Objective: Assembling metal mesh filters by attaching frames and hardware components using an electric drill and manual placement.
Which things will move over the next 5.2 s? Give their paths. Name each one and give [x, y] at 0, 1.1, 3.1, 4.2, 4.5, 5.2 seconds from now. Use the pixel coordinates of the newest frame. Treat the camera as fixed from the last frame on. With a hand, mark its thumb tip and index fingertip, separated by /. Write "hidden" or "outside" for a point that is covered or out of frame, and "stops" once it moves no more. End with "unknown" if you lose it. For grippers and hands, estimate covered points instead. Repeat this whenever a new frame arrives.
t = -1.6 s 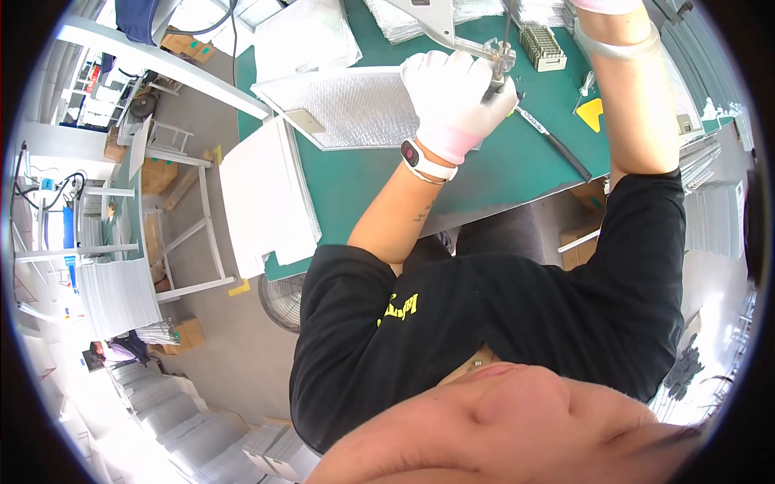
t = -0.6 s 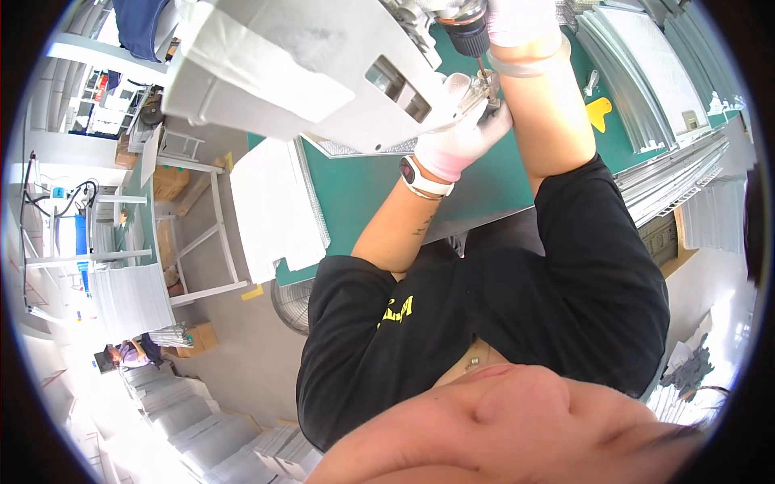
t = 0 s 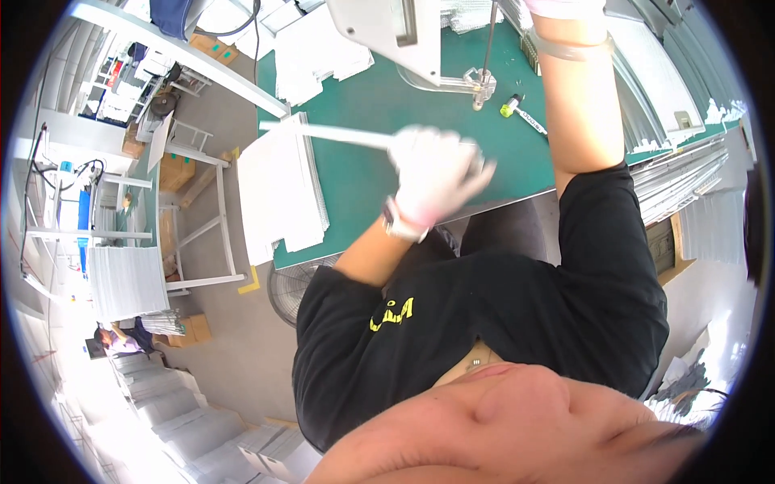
framed metal mesh filter: [369, 139] [487, 230] [482, 212] [649, 73] stops
electric drill with screw feeder: [494, 15] [482, 71] hidden hidden hidden hidden
notched metal mesh sheet: [276, 188] [276, 188] [276, 188] [224, 193] [354, 128] [405, 143]
left hand: [482, 168]/[462, 170] [467, 224]/[452, 211] [478, 176]/[469, 152] [220, 241]/[219, 237] [395, 212]/[363, 188] [312, 72]/[297, 74]

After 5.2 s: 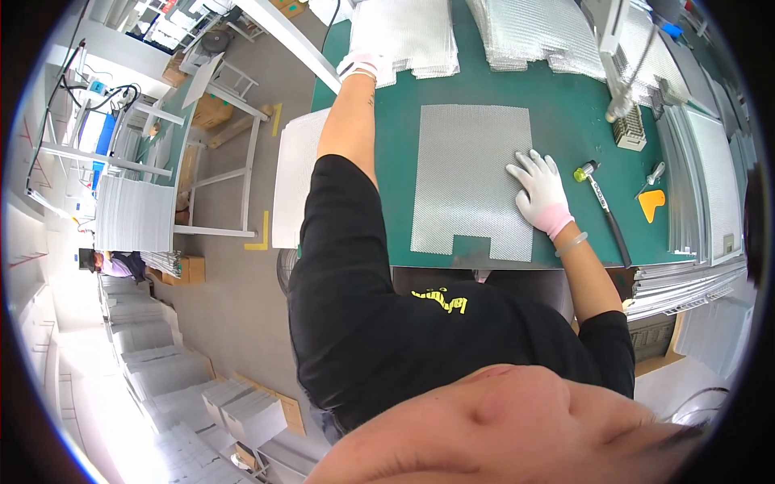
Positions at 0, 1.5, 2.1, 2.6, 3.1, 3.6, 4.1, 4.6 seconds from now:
notched metal mesh sheet: [403, 29] [469, 162] [476, 175] stops
notched metal mesh sheet: [535, 27] [535, 27] [535, 27] [535, 27] [535, 27] [535, 27] [546, 39] [546, 25]
left hand: [386, 58]/[369, 55] [431, 213]/[394, 185] [445, 216]/[425, 185] [444, 215]/[424, 184] [446, 208]/[435, 177] [438, 213]/[420, 180] [454, 212]/[442, 179] [513, 35]/[490, 17]
right hand: [524, 192]/[513, 167] [534, 210]/[556, 165] [531, 215]/[539, 185] [528, 216]/[535, 189] [610, 48]/[621, 39] [610, 38]/[611, 28] [585, 11]/outside [581, 34]/[593, 32]

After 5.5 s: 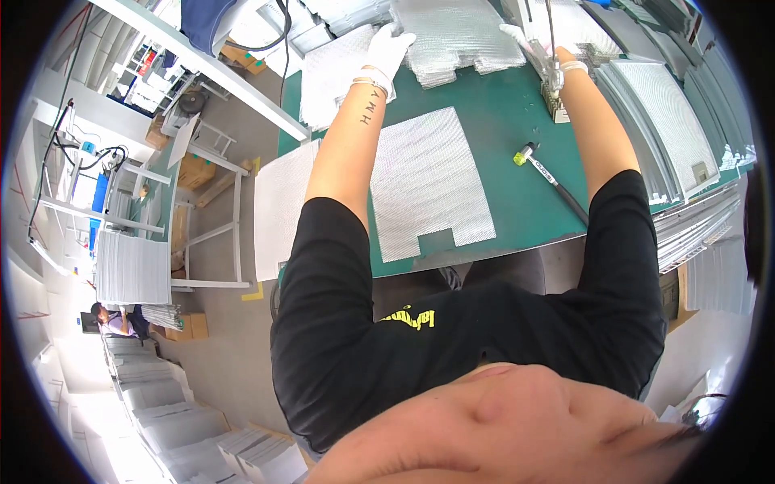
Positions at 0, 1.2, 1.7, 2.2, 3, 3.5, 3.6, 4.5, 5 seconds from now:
notched metal mesh sheet: [458, 30] [477, 41] [468, 40] [436, 86] [424, 180] stops
notched metal mesh sheet: [337, 73] [337, 73] [337, 73] [337, 73] [337, 73] [337, 73] [337, 73] [337, 73] [356, 79]
left hand: [410, 39]/[401, 21] [431, 25]/[416, 17] [428, 14]/[415, 6] [358, 129]/[347, 106] [400, 227]/[367, 201] [404, 229]/[373, 204] [404, 230]/[373, 205] [370, 150]/[357, 133] [324, 85]/[301, 75]
right hand: [510, 30]/[517, 20] [524, 32]/[536, 21] [522, 30]/[534, 20] [533, 83]/[514, 64] [482, 214]/[486, 180] [483, 218]/[488, 186] [483, 220]/[489, 187] [504, 202]/[507, 175] [531, 224]/[538, 202]

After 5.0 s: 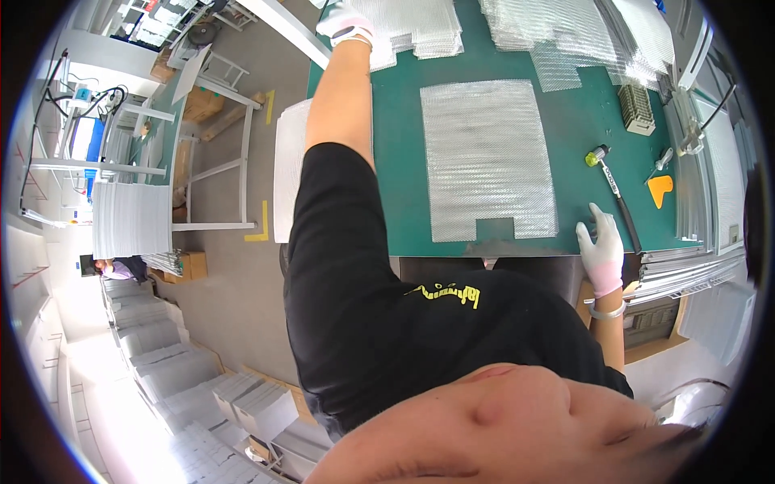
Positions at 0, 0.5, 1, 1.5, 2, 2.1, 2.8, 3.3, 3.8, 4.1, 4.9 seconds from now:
notched metal mesh sheet: [402, 22] [389, 38] [453, 169] [485, 159] stops
coarse notched metal mesh sheet: hidden hidden hidden hidden hidden hidden [636, 56] [644, 59] [632, 56] [611, 64] [429, 142]
left hand: [357, 24]/[330, 11] [314, 70]/[315, 53] [421, 228]/[386, 195] [453, 207]/[431, 176] [454, 208]/[435, 179] [454, 208]/[434, 178] [439, 203]/[414, 167] [449, 201]/[431, 167] [498, 220]/[501, 184] [502, 211]/[508, 180] [396, 225]/[379, 198]
right hand: [582, 223]/[592, 202] [559, 190]/[563, 169] [533, 208]/[541, 163] [546, 205]/[548, 177] [539, 204]/[544, 177] [539, 203]/[544, 177] [649, 39]/[657, 33] unknown

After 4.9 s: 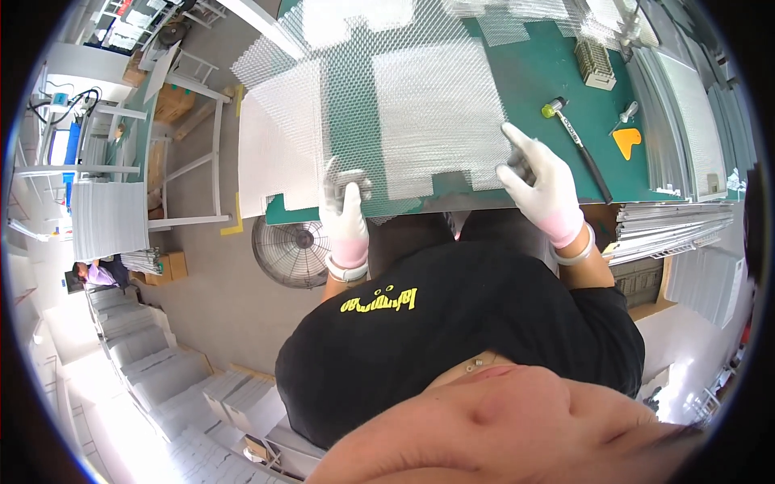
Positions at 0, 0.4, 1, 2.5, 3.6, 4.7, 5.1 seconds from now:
coarse notched metal mesh sheet: [381, 103] [412, 124] [442, 117] [451, 137] [440, 164] stops
gray plastic latch: hidden hidden hidden [604, 85] [468, 222] [463, 223] [461, 222]
left hand: [353, 185]/[335, 160] [370, 182]/[345, 155] [418, 155]/[390, 125] [429, 186]/[405, 146] [435, 210]/[447, 211] [433, 218]/[443, 219] [446, 225]/[453, 224]
right hand: [508, 169]/[515, 128] [483, 162]/[491, 114] [498, 149]/[509, 116] [605, 89]/[610, 78] [475, 218]/[467, 220] [469, 222]/[467, 226] [466, 223]/[464, 226]

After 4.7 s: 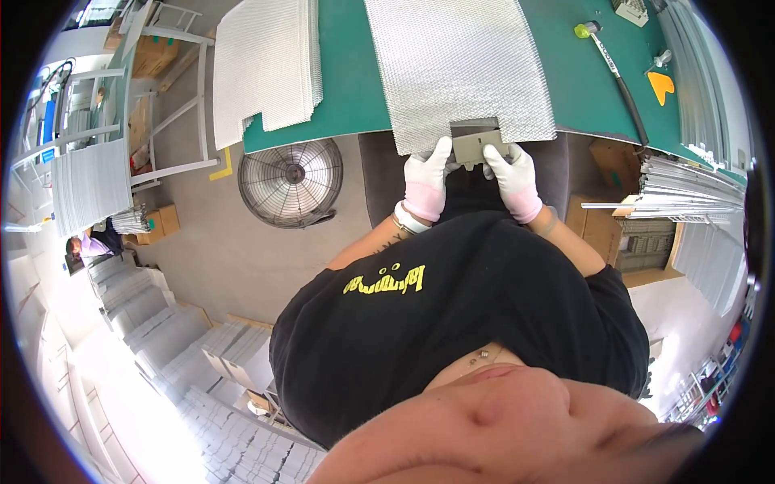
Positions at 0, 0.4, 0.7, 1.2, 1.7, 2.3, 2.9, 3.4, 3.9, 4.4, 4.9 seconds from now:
coarse notched metal mesh sheet: [458, 63] [458, 63] [458, 63] [458, 63] [478, 75] [479, 81] [479, 84] [479, 32] [486, 23] stops
gray plastic latch: [477, 148] [475, 146] [473, 156] [481, 142] [514, 157] [508, 160] [510, 164] [484, 83] [486, 74] stops
long aluminum frame strip: [648, 207] [648, 207] [648, 207] [648, 207] [648, 207] [648, 207] [648, 207] [648, 207] [645, 211] [646, 192] [568, 144]
left hand: [444, 138]/[455, 141] [459, 148]/[467, 148] [462, 149]/[472, 156] [476, 163]/[480, 157] [515, 133]/[523, 92] [513, 135]/[521, 99] [515, 142]/[523, 108] [502, 66]/[512, 40] [280, 418]/[237, 442] [435, 196]/[427, 221] [344, 104]/[376, 96]
right hand: [487, 146]/[483, 151] [482, 147]/[479, 151] [506, 134]/[498, 140] [490, 145]/[473, 148] [534, 139]/[519, 140] [524, 137]/[512, 138] [534, 144]/[517, 149] [477, 134]/[465, 147] [601, 198]/[597, 196] [591, 188]/[591, 182] [647, 171]/[635, 157]

